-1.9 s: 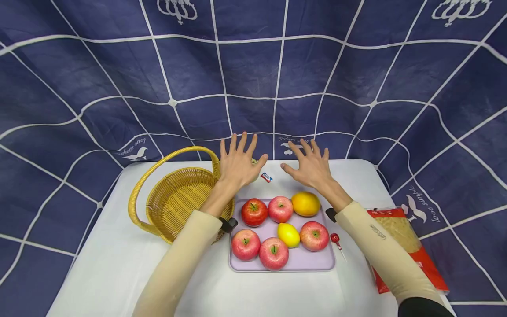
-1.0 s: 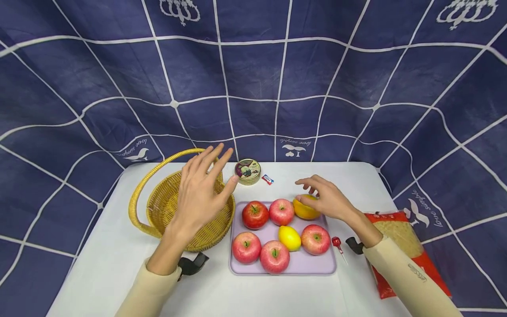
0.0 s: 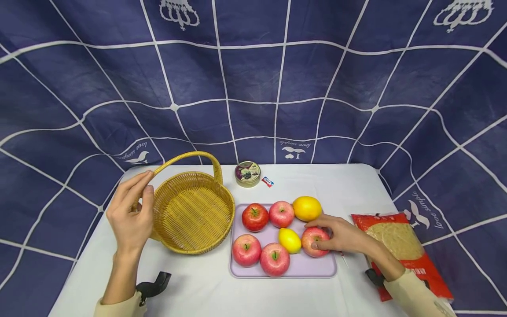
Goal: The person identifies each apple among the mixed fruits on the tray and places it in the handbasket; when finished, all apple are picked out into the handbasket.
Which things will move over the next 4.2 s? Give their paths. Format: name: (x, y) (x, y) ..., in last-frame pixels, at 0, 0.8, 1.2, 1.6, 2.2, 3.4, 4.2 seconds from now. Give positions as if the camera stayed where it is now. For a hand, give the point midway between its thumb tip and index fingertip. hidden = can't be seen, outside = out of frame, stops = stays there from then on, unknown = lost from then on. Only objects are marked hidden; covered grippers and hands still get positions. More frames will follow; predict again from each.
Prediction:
pink-red apple: (315, 241) (316, 242) (315, 242) (315, 242) (314, 239) (300, 230) (271, 224)
right hand: (308, 239) (307, 244) (306, 245) (307, 244) (305, 241) (291, 234) (263, 228)

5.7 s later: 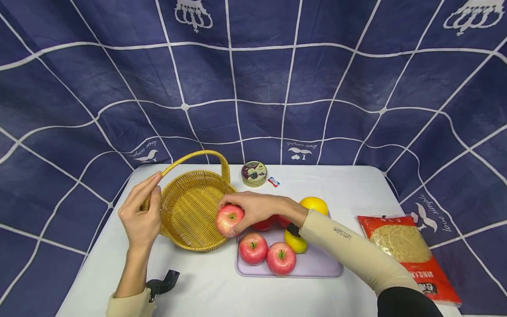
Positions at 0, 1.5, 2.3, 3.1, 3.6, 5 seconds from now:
pink-red apple: (231, 220) (212, 229) (200, 233) (185, 221) stops
right hand: (220, 226) (200, 236) (192, 234) (176, 220) (175, 220) (196, 224)

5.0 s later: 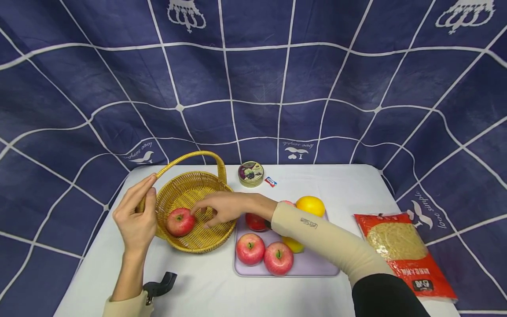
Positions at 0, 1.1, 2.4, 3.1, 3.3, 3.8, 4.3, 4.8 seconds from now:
right hand: (193, 225) (219, 235) (263, 252) (268, 266) (268, 267) stops

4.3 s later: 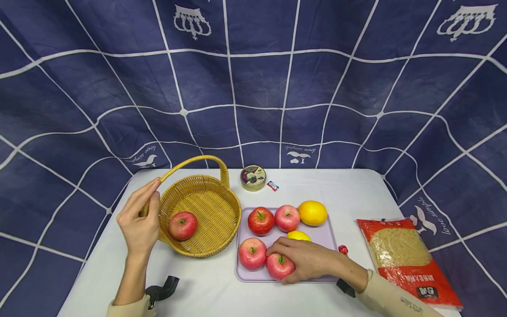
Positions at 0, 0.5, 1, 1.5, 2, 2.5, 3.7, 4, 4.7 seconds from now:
pink-red apple: (280, 264) (280, 265) (280, 264) (281, 263) (280, 262) (278, 259) (267, 253) (259, 250) (241, 239)
right hand: (272, 274) (271, 275) (271, 274) (270, 272) (269, 271) (268, 267) (257, 261) (249, 258) (230, 248)

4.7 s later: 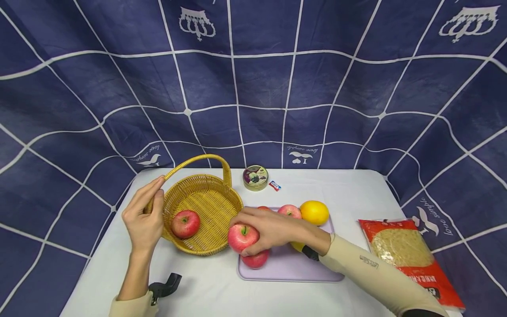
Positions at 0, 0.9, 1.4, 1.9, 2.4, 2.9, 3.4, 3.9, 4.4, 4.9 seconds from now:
pink-red apple: (243, 237) (223, 227) (214, 230) (211, 235) (210, 236) (206, 236) stops
right hand: (232, 246) (212, 233) (202, 238) (200, 241) (201, 241) (198, 239) (196, 239) (201, 231) (216, 222) (245, 217)

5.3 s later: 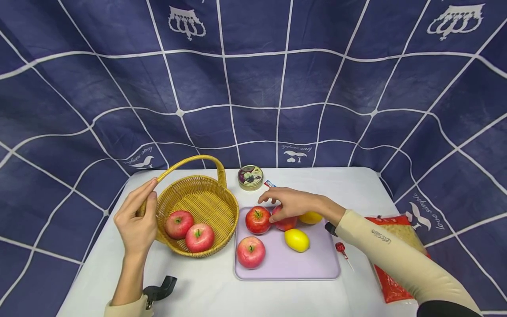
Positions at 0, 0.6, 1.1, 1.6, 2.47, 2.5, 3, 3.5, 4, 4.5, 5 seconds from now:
pale pink apple: (285, 218) (285, 217) (283, 217) (283, 218) (280, 214) (279, 213) (270, 211) (261, 211) (246, 215) (231, 218) (221, 218)
right hand: (261, 215) (277, 220) (277, 223) (276, 223) (273, 217) (273, 217) (263, 212) (251, 212) (237, 216) (221, 221) (212, 222)

